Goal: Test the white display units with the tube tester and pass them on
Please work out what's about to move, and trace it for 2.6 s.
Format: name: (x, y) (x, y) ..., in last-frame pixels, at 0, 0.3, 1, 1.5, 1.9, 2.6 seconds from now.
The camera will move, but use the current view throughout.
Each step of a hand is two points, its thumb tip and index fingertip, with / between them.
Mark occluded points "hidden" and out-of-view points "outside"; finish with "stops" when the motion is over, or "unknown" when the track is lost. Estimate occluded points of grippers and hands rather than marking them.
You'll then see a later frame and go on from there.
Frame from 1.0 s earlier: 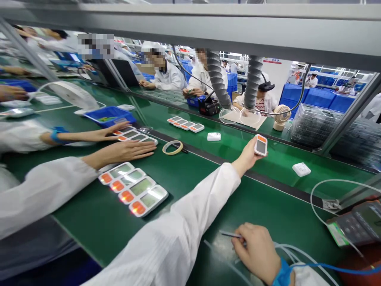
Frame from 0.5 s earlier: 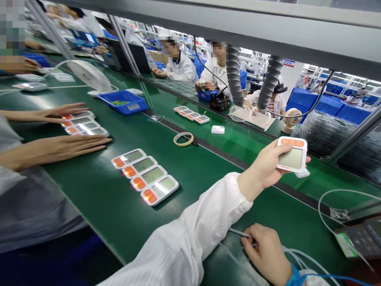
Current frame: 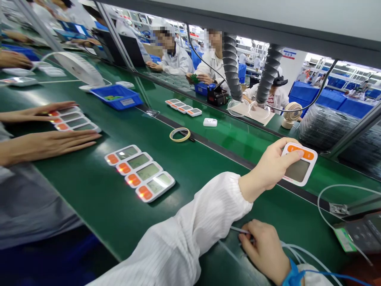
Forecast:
white display unit with orange buttons: (299, 164) (297, 162) (291, 160) (293, 161) (292, 161) (288, 161)
left hand: (305, 152)/(299, 147) (302, 147)/(298, 147) (297, 145)/(295, 148) (298, 146)/(294, 148) (297, 148)/(295, 148) (296, 151)/(293, 152)

